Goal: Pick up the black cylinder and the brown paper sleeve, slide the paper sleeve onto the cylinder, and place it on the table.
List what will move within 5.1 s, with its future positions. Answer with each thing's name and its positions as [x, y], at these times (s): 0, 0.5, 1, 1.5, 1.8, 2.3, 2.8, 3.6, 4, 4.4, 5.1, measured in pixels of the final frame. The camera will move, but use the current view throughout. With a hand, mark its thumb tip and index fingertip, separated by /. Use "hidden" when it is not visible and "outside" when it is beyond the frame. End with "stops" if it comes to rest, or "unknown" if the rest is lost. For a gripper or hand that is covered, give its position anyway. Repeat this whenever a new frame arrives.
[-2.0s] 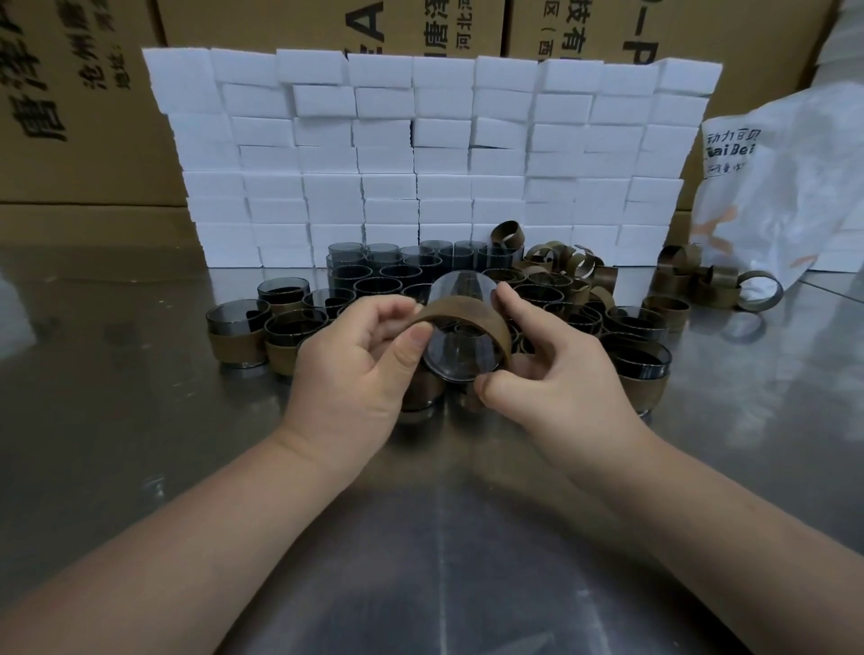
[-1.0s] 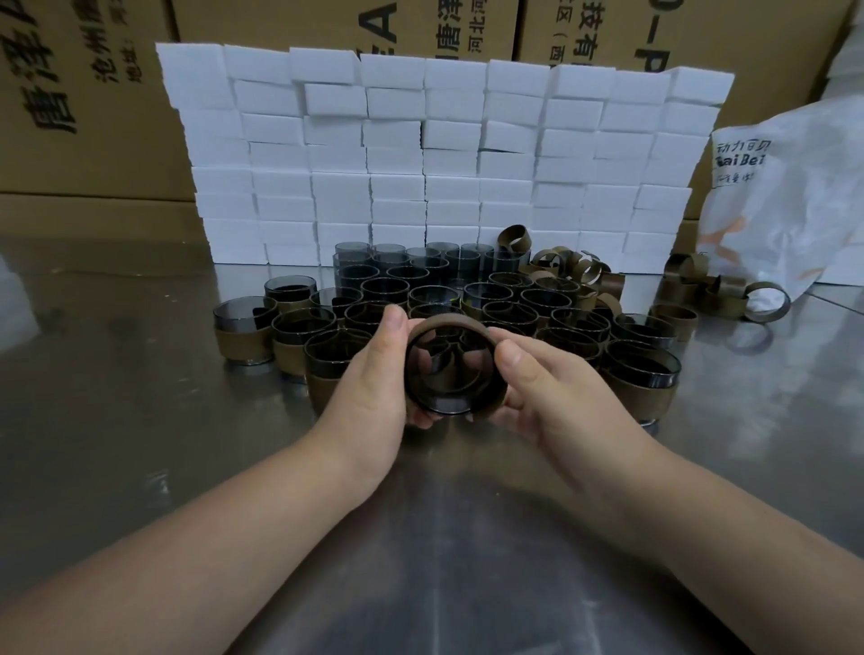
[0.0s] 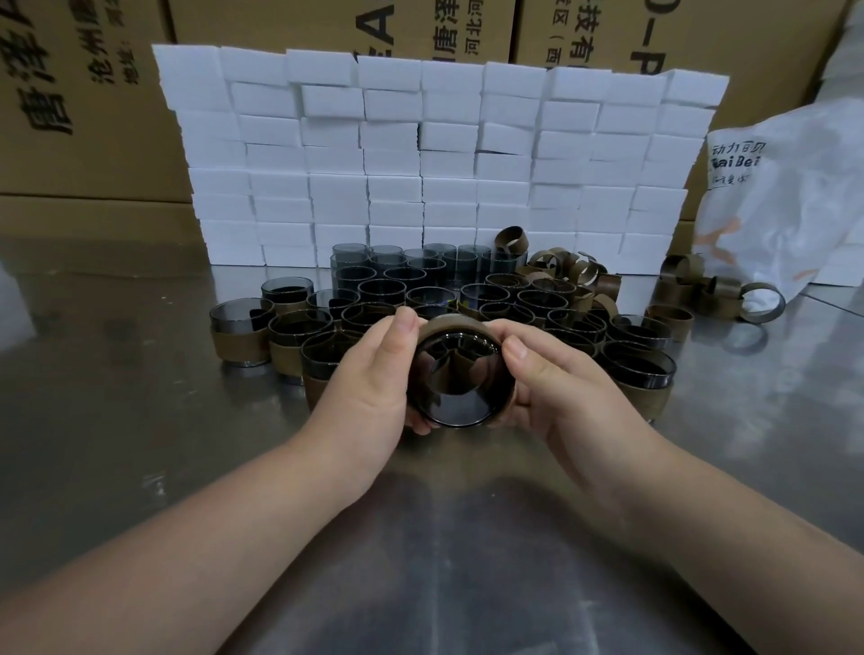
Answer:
black glass cylinder: [460, 374] [490, 402] [491, 428] [480, 438] [482, 428] [467, 410] [454, 388] [433, 335] stops
brown paper sleeve: [458, 325] [491, 383] [494, 414] [480, 439] [478, 436] [467, 426] [461, 415] [432, 367] stops
left hand: [410, 303]/[455, 332] [463, 356]/[483, 368] [469, 356]/[482, 385] [455, 355]/[470, 401] [427, 338]/[448, 395] [471, 383]/[459, 409] [463, 406]/[449, 347] [544, 428]/[519, 448] [559, 426]/[525, 438] unknown
right hand: [489, 346]/[449, 339] [497, 331]/[500, 367] [514, 351]/[526, 398] [502, 344]/[493, 416] [488, 353]/[496, 418] [493, 345]/[486, 409] [498, 346]/[477, 357] [602, 233]/[595, 235] [653, 267]/[639, 243] [614, 299]/[612, 295] [606, 281]/[586, 279]

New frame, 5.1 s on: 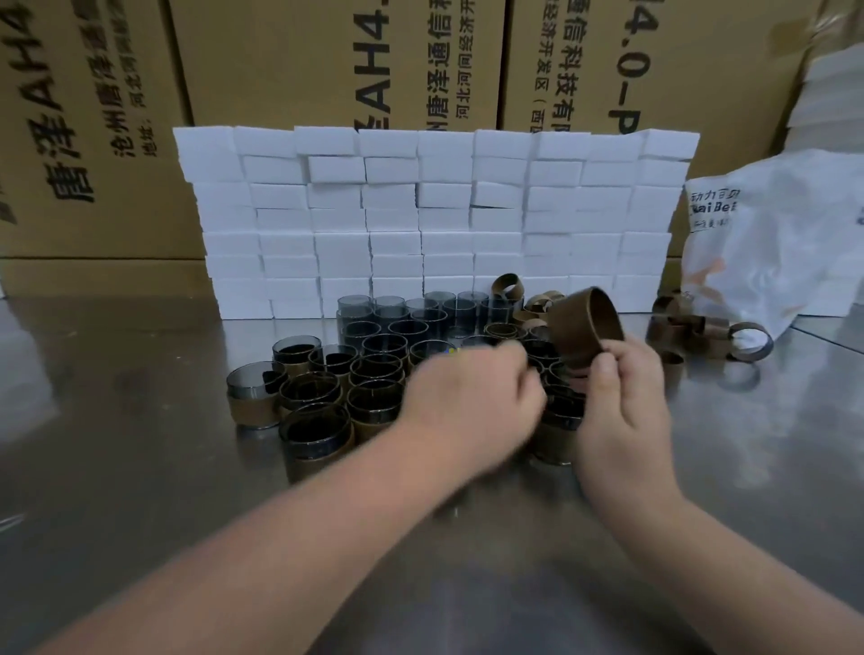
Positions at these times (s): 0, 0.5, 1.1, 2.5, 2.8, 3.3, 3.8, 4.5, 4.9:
black glass cylinder: [428, 320] [432, 323] [452, 329] [448, 389] [468, 407] [505, 387] [500, 401] stops
brown paper sleeve: [585, 325] [542, 373] [528, 382] [495, 446] [505, 435] [527, 418] [500, 398] [496, 388] [496, 381]
left hand: [532, 350]/[513, 369] [424, 308]/[418, 297] [431, 308]/[444, 314] [402, 363]/[422, 369] [411, 370]/[440, 372] [546, 465]/[469, 361] [480, 413]/[465, 356] [464, 397]/[468, 362] [462, 390]/[463, 365]
right hand: [593, 356]/[574, 355] [510, 412]/[525, 379] [512, 422]/[511, 380] [503, 426]/[500, 380] [517, 421]/[511, 366] [545, 421]/[515, 373] [490, 449]/[493, 386] [492, 452]/[509, 375] [497, 442]/[514, 360]

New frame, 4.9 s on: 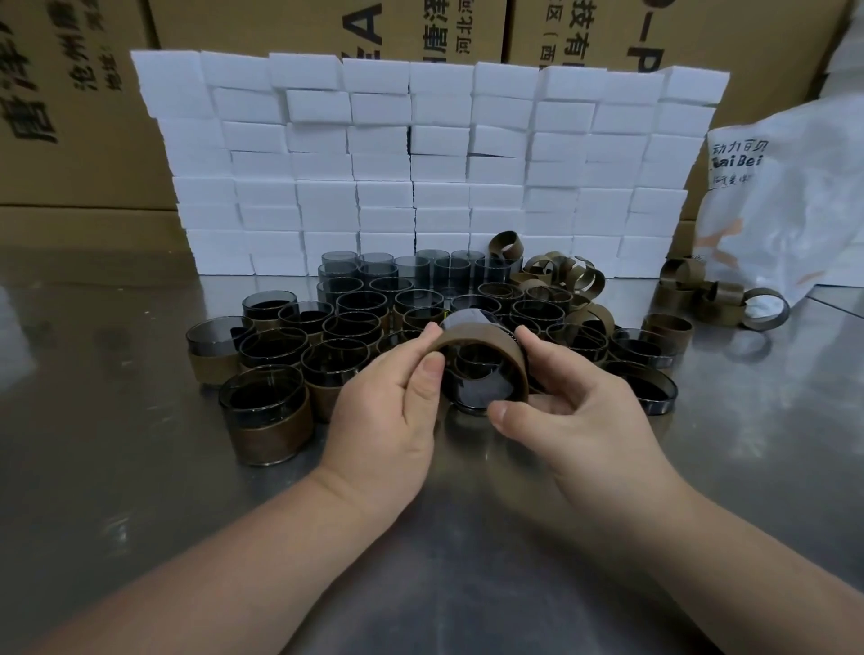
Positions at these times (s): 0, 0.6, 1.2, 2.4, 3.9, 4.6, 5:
black glass cylinder: [479, 362] [480, 366] [464, 381] [481, 392] [501, 446] [493, 433] [478, 409]
brown paper sleeve: [481, 339] [486, 335] [466, 338] [482, 348] [510, 436] [500, 433] [474, 435]
left hand: [437, 346]/[444, 321] [444, 341]/[448, 342] [442, 353]/[472, 354] [446, 368]/[491, 355] [508, 418]/[471, 430] [503, 415]/[477, 425] [507, 429]/[489, 414]
right hand: [478, 407]/[503, 317] [484, 399]/[494, 325] [487, 390]/[510, 321] [519, 376]/[486, 350] [512, 385]/[516, 422] [504, 378]/[505, 417] [497, 388]/[476, 348]

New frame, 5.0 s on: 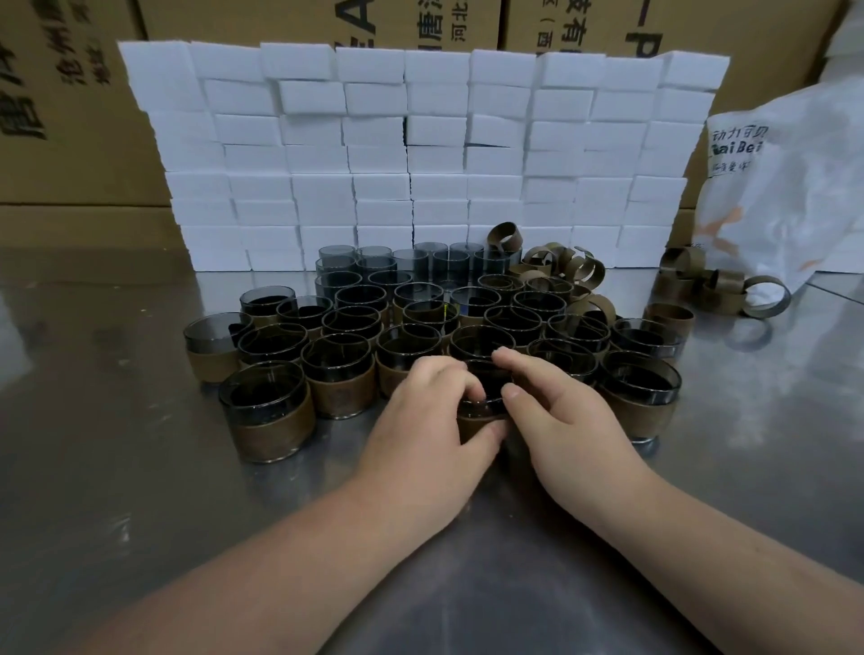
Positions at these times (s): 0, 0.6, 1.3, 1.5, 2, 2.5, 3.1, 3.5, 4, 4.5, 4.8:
black glass cylinder: [483, 402] [476, 398] [417, 376] stops
brown paper sleeve: [479, 428] [479, 423] [380, 395] stops
black glass cylinder: [389, 281] [389, 281] [389, 281] [398, 277] [416, 275] [495, 214] [531, 330] [494, 343] [502, 361] stops
brown paper sleeve: [668, 321] [668, 321] [668, 321] [668, 321] [668, 321] [668, 321] [668, 321] [668, 321] [668, 321] [671, 316] [679, 193]
left hand: [511, 422]/[493, 406] [494, 414]/[488, 339] [393, 258]/[390, 245] [416, 274]/[403, 248] [408, 260]/[400, 268] [417, 238]/[441, 238] [517, 404]/[477, 305] [534, 397]/[502, 338] [549, 419]/[515, 363] [548, 412]/[520, 358] [561, 420]/[514, 333]
right hand: [500, 381]/[478, 340] [477, 405]/[468, 420] [467, 414]/[464, 407] [463, 416]/[464, 403] [461, 421]/[462, 417] [460, 414]/[466, 389] [489, 403]/[510, 294] [537, 370]/[499, 323] [701, 269]/[674, 236] [668, 320]/[676, 323] [671, 172]/[648, 207]

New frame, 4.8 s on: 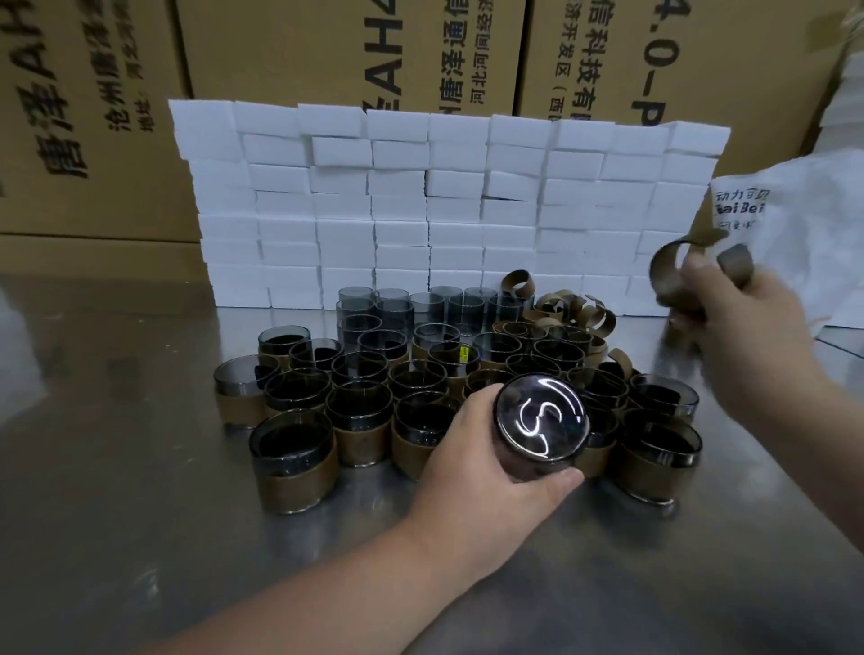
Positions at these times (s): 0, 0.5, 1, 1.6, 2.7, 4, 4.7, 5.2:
black glass cylinder: [539, 425] [506, 405] [496, 401] [501, 404] [532, 382] [538, 393] [532, 406] [521, 406]
brown paper sleeve: [699, 270] [618, 421] [580, 426] [598, 444] [576, 408] [546, 397] [547, 389] [528, 384]
left hand: [591, 486]/[541, 393] [552, 439]/[477, 354] [518, 424]/[462, 339] [520, 430]/[460, 345] [575, 454]/[500, 354] [494, 420]/[498, 355] [500, 400]/[497, 361] [480, 403]/[479, 370]
right hand: [689, 248]/[667, 276] [567, 411]/[566, 361] [556, 424]/[538, 437] [551, 426]/[551, 466] [554, 412]/[523, 399] [550, 444]/[532, 424] [552, 442]/[535, 426] [542, 426]/[538, 377]

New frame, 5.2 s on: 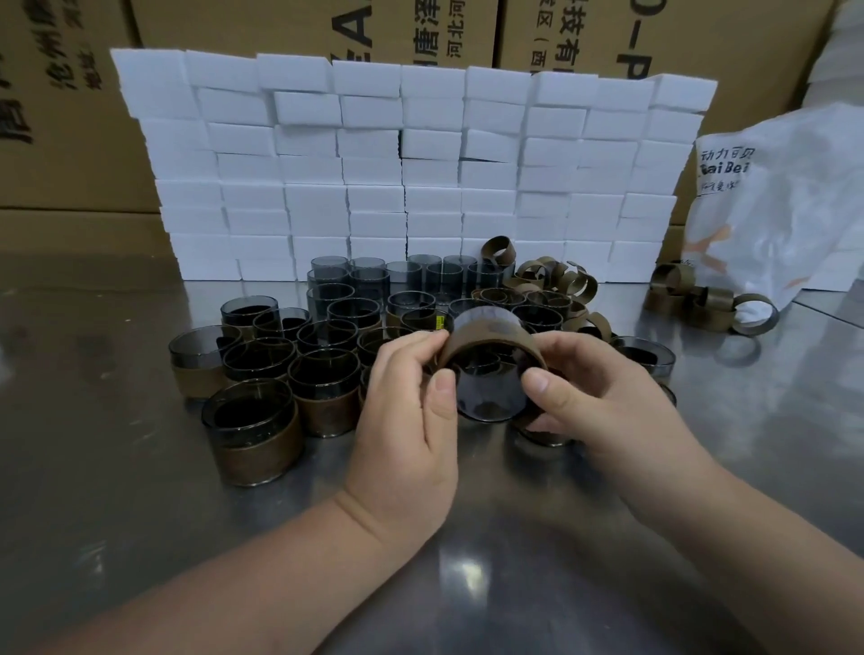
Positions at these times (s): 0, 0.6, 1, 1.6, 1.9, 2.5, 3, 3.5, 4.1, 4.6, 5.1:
black glass cylinder: [489, 366] [485, 389] [495, 394] [497, 416] [508, 432] [510, 454] [511, 461] [514, 465] [508, 439] [507, 428] [505, 406]
brown paper sleeve: [490, 339] [485, 361] [491, 363] [497, 408] [511, 447] [511, 469] [513, 472] [513, 474] [505, 438] [509, 458] [514, 443]
left hand: [443, 363]/[446, 331] [445, 366]/[474, 333] [453, 369]/[476, 335] [471, 410]/[487, 372] [495, 424]/[491, 413] [495, 427]/[499, 433] [496, 406]/[491, 446] [496, 404]/[488, 449] [481, 396]/[475, 416] [495, 420]/[494, 414] [501, 427]/[493, 439]
right hand: [507, 384]/[507, 337] [534, 410]/[482, 339] [526, 397]/[480, 336] [523, 433]/[489, 378] [515, 411]/[503, 405] [502, 426]/[491, 431] [502, 426]/[514, 457] [507, 419]/[509, 464] [504, 434]/[472, 406] [488, 439]/[480, 430] [506, 404]/[509, 395]

